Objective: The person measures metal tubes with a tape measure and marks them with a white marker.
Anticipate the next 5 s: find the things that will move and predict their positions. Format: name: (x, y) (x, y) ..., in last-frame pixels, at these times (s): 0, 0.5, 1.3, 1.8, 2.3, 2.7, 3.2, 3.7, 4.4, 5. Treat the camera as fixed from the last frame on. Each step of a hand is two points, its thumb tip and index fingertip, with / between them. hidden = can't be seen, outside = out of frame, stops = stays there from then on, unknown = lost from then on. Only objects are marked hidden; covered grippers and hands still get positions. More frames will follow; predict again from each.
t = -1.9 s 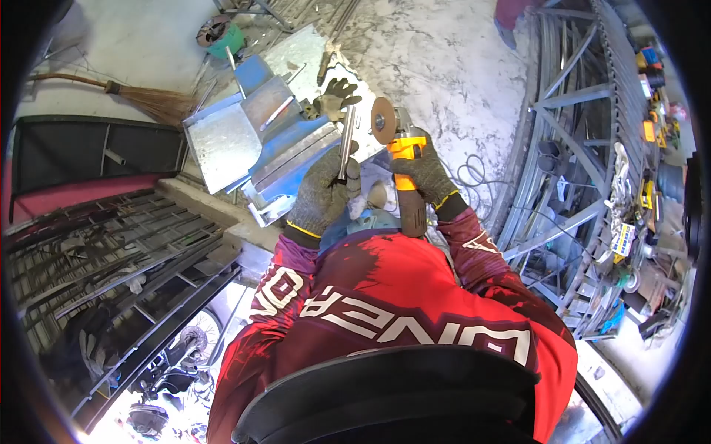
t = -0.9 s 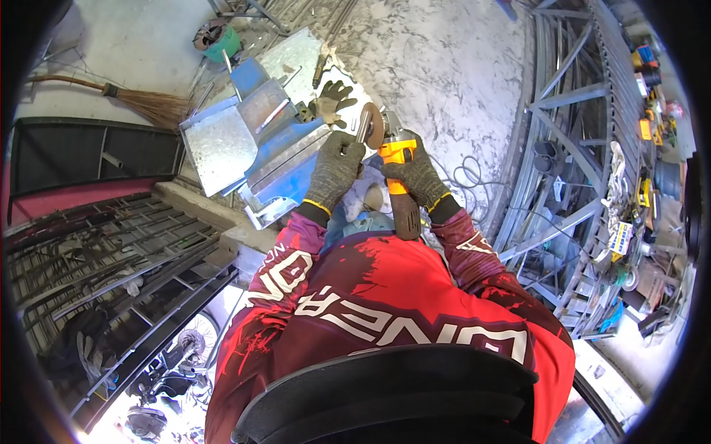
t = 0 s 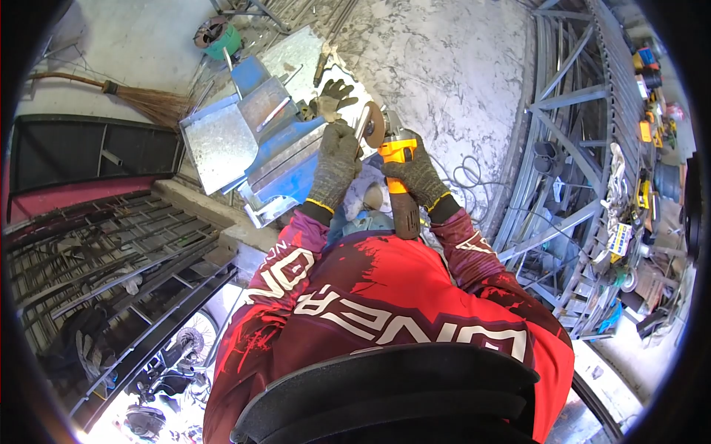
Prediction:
orange angle grinder: (398, 165) (396, 166) (396, 166) (396, 166) (396, 167) (395, 166) (395, 165) (395, 165) (389, 169) (384, 170)
short steel tube: (360, 127) (354, 129) (357, 128) (353, 135) (357, 127) (353, 130) (357, 126) (356, 128) (337, 128) (330, 127)
left hand: (355, 137)/(355, 138) (355, 144)/(350, 134) (353, 146)/(351, 134) (346, 140)/(350, 135) (350, 141)/(349, 135) (347, 143)/(344, 129) (349, 141)/(352, 130) (347, 143)/(345, 130) (334, 134)/(331, 125) (326, 134)/(323, 120)
right hand: (383, 169)/(398, 136) (382, 171)/(399, 138) (382, 171)/(398, 138) (382, 171)/(398, 139) (381, 171)/(398, 137) (381, 170)/(396, 137) (379, 169)/(396, 135) (381, 170)/(396, 137) (375, 176)/(389, 140) (372, 178)/(383, 140)

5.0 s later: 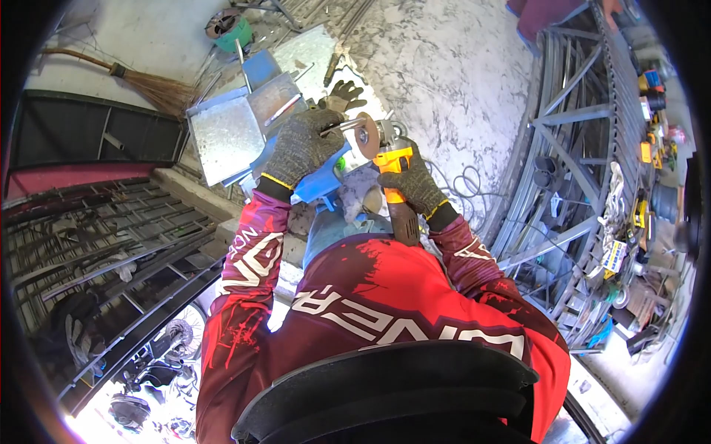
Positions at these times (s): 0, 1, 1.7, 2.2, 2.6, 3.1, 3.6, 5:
orange angle grinder: (392, 173) (421, 150) (415, 150) (388, 132) (364, 114) (349, 101) stops
short steel tube: (343, 127) (405, 191) (404, 178) (362, 197) (306, 258) (304, 276) (296, 272) (297, 264)
left hand: (339, 133)/(337, 119) (401, 202)/(394, 190) (416, 200)/(406, 200) (370, 204)/(362, 206) (313, 264)/(310, 272) (313, 281)/(312, 289) (306, 274)/(304, 287) (305, 270)/(301, 279)
right hand: (380, 180)/(393, 144) (421, 142)/(418, 133) (436, 146)/(414, 134) (385, 139)/(385, 130) (364, 123)/(366, 125) (347, 138)/(342, 139) (360, 125)/(357, 120) (342, 122)/(355, 110)

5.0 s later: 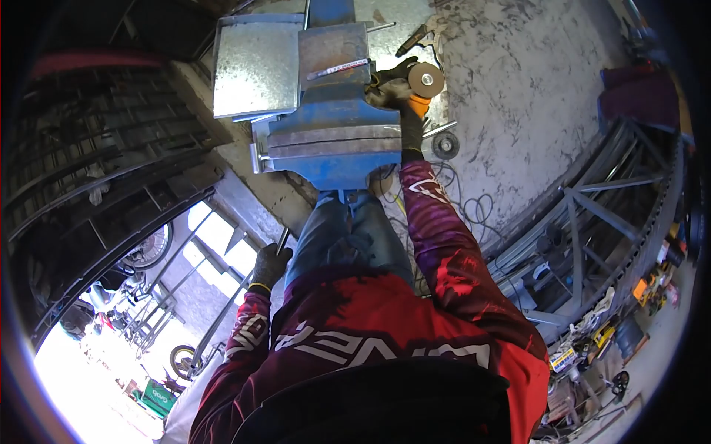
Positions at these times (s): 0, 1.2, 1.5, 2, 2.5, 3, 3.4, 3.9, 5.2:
orange angle grinder: (420, 100) (405, 89) stops
short steel tube: (282, 241) (344, 269) hidden hidden hidden hidden hidden hidden hidden
left hand: (289, 251)/(281, 258) (308, 217)/(297, 211) (288, 215)/(279, 208) (295, 218)/(287, 209) (305, 224)/(297, 214) (297, 232)/(289, 222) (288, 233)/(281, 223) (290, 237)/(284, 226) (270, 241)/(266, 228)
right hand: (398, 110)/(418, 103) (295, 246)/(283, 231) (238, 259)/(244, 243) (196, 274)/(195, 252) (185, 286)/(189, 269) (190, 306)/(191, 278) (184, 299)/(186, 264) (163, 308)/(160, 259) (171, 294)/(189, 270)

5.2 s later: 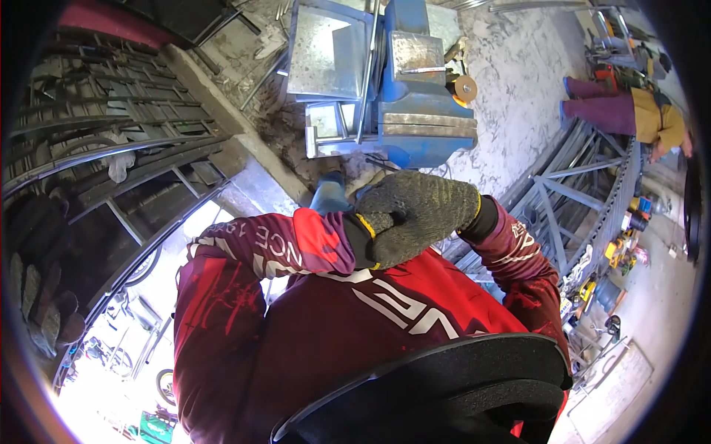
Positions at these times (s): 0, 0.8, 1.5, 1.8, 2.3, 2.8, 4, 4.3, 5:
bunch of short steel tubes: hidden hidden hidden hidden hidden hidden (455, 123) (410, 149) (397, 153)
left hand: (403, 206)/(396, 194) (405, 210)/(398, 195) (340, 216)/(339, 203) (362, 195)/(368, 188) (342, 118)/(329, 122) (364, 176)/(367, 164) (319, 126)/(316, 117) (309, 143)/(313, 140) (363, 169)/(362, 167)
right hand: (378, 258)/(383, 228) (384, 244)/(383, 225) (383, 232)/(371, 224) (386, 184)/(379, 150) (421, 209)/(420, 199) (427, 205)/(425, 190) (452, 108)/(446, 111) (415, 129)/(405, 131) (397, 148)/(394, 137)

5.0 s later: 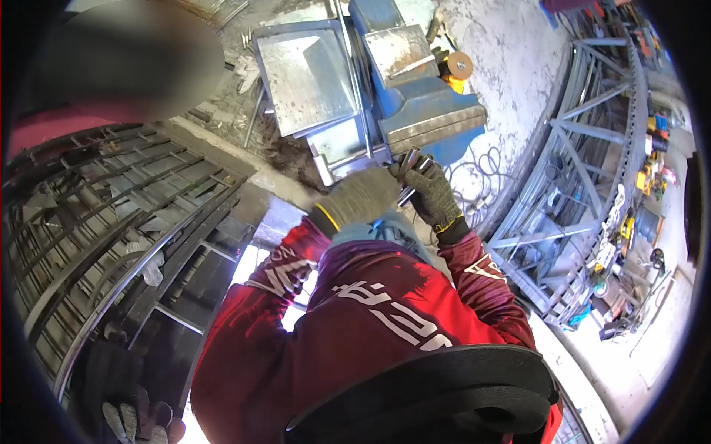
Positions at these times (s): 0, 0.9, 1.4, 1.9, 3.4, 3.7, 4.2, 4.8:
bunch of short steel tubes: (411, 175) (474, 207) (471, 190) (434, 244) (427, 305) stops
long steel tube: (354, 72) (341, 70) (383, 301) (395, 407) (318, 354) (322, 354) (322, 355) (314, 352)
left hand: (383, 198)/(381, 195) (349, 140)/(350, 126) (419, 318)/(426, 317) (390, 393)/(390, 386) (327, 353)/(323, 351) (329, 351)/(326, 350) (331, 350)/(327, 351) (324, 350)/(320, 349)
right hand: (410, 173)/(403, 159) (483, 202)/(470, 192) (470, 188)/(461, 180) (429, 245)/(422, 244) (424, 308)/(418, 304) stops

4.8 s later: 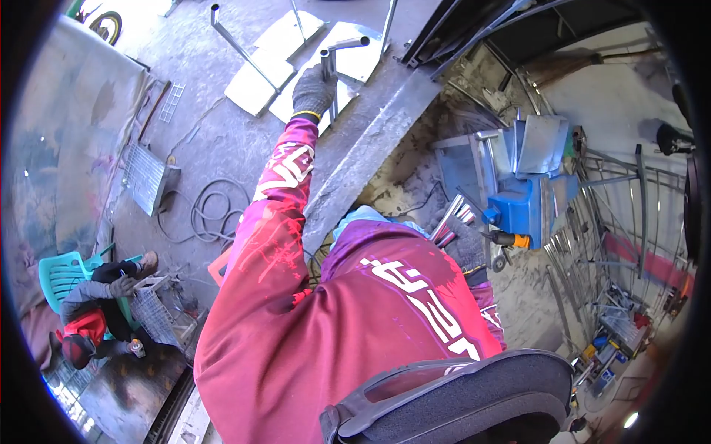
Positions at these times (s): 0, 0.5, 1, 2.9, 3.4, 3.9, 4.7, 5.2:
bunch of short steel tubes: (452, 221) (452, 221) (452, 222) (559, 317) (546, 322) (500, 284) (443, 249) (408, 272)
long steel tube: (327, 64) (323, 65) (322, 66) (475, 203) (527, 247) (491, 192) (451, 179) (428, 199)
left hand: (335, 77)/(327, 74) (334, 79)/(325, 71) (334, 79)/(326, 75) (393, 178)/(390, 180) (468, 155)/(459, 136) (463, 100)/(458, 91) (453, 101)/(448, 101) (443, 128)/(438, 121)
right hand: (451, 217)/(448, 210) (451, 216)/(450, 208) (452, 217)/(449, 210) (559, 325)/(572, 309) (549, 327)/(559, 316) (505, 286)/(508, 282) (445, 252)/(450, 251) (413, 275)/(418, 275)

